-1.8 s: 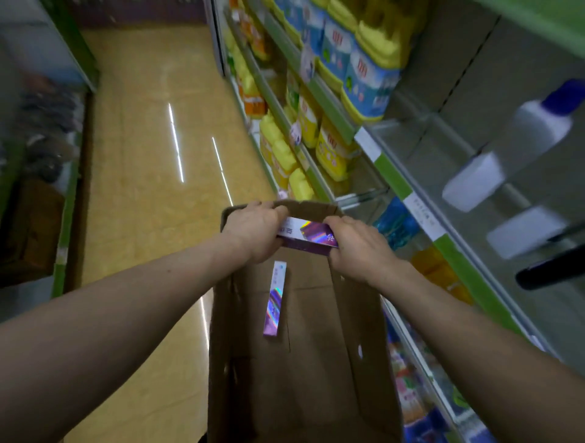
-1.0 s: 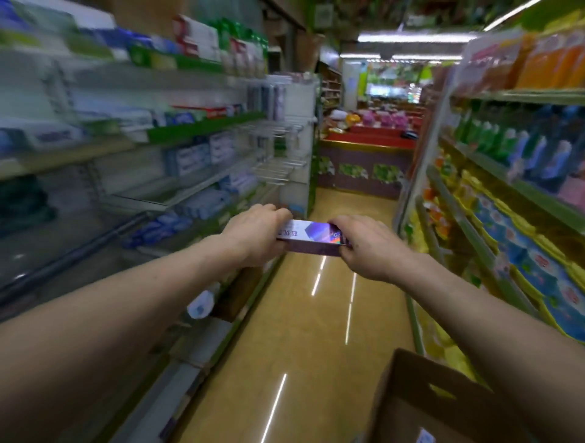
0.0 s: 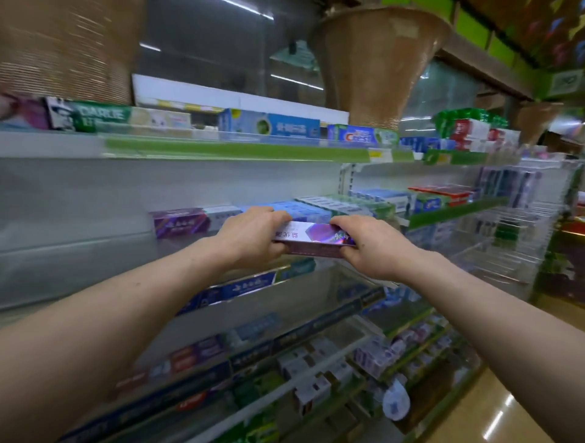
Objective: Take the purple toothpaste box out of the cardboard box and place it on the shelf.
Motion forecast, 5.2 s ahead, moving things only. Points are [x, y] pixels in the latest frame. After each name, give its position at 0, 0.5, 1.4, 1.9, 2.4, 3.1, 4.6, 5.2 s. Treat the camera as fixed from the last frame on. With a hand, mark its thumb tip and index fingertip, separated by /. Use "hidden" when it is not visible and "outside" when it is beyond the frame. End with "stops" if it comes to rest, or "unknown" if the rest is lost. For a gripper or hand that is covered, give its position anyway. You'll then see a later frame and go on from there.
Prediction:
purple toothpaste box: [310, 238] [297, 198] [242, 200] [217, 206] [212, 212] [210, 217] [223, 219] [223, 219]
left hand: [290, 240]/[290, 223] [255, 215]/[246, 200] [211, 207]/[216, 208] [207, 212]/[206, 220] [183, 234]/[178, 217] [180, 233]/[153, 196] [210, 212]/[202, 210] [326, 224]/[325, 225]
right hand: [340, 241]/[327, 220] [307, 187]/[311, 186] [224, 226]/[225, 221] [236, 191]/[223, 167] [229, 212]/[219, 204] [232, 218]/[220, 209] [238, 206]/[237, 210] [342, 225]/[341, 227]

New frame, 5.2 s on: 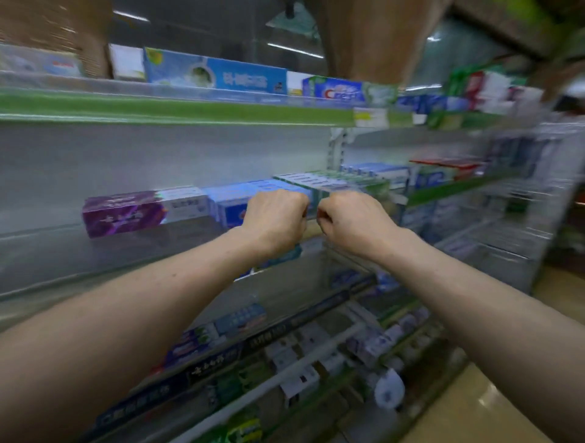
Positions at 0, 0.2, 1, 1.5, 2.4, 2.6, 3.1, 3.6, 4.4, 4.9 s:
left hand: [300, 209]/[300, 211] [358, 238]/[359, 240] unknown
right hand: [321, 210]/[321, 212] [380, 246]/[379, 248] unknown

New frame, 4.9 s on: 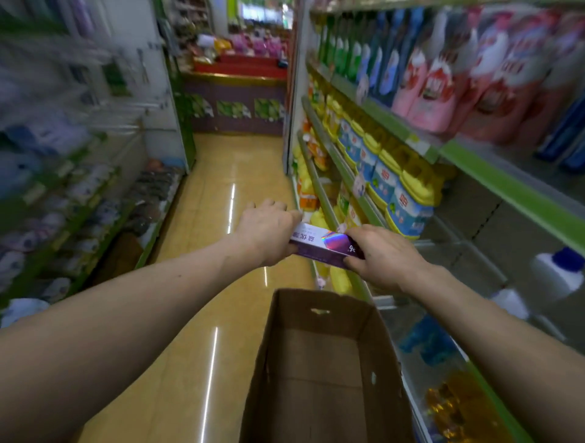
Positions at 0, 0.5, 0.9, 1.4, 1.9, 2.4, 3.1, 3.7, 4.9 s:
purple toothpaste box: [322, 245] [166, 192] outside hidden hidden hidden hidden hidden hidden
left hand: [305, 246]/[300, 217] [143, 198]/[121, 160] outside unknown
right hand: [339, 253]/[341, 236] [190, 194]/[194, 172] outside unknown

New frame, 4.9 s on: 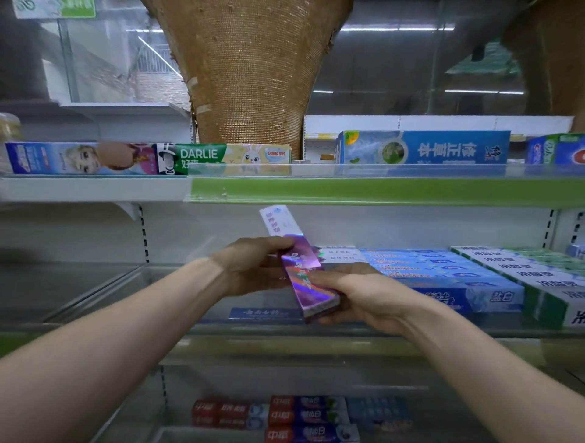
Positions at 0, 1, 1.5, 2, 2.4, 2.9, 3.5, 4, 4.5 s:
purple toothpaste box: [298, 260] [312, 283] [314, 282] [313, 280] [314, 280] [313, 280] [316, 280] stops
left hand: [297, 247]/[296, 253] [291, 284]/[290, 263] [291, 275]/[285, 265] [286, 274]/[285, 253] [278, 281]/[269, 240] [277, 279]/[274, 256] [275, 276]/[264, 253] [277, 275]/[265, 270] [280, 274]/[280, 271]
right hand: [303, 279]/[300, 288] [343, 278]/[336, 254] [343, 278]/[337, 264] [342, 275]/[336, 259] [345, 271]/[338, 262] [349, 270]/[342, 263] [359, 265]/[351, 264] [394, 247]/[374, 244] [369, 277]/[369, 277]

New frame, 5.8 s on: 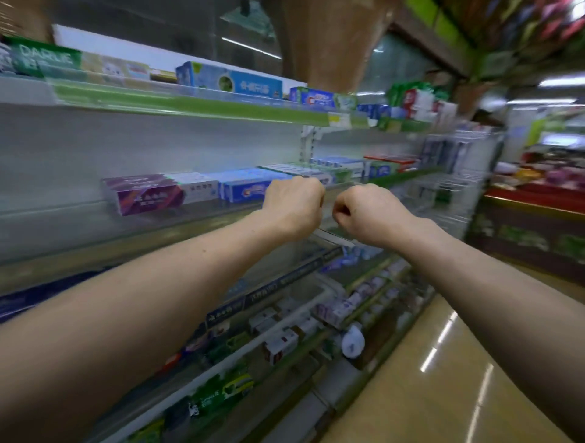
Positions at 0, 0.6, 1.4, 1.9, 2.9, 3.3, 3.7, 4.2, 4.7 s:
left hand: [316, 199]/[318, 200] outside unknown
right hand: [338, 207]/[340, 216] outside unknown

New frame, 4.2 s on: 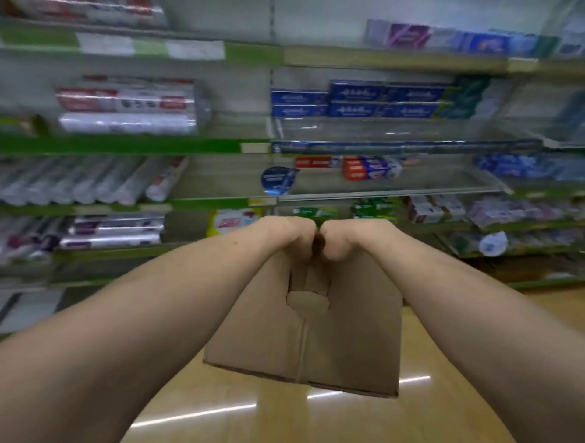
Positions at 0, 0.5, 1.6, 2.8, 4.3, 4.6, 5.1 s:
open cardboard box: [306, 311] [114, 362] outside hidden outside outside outside
left hand: [312, 251]/[308, 251] [110, 295]/[124, 279] outside unknown
right hand: [323, 254]/[323, 257] [116, 291]/[126, 281] outside unknown

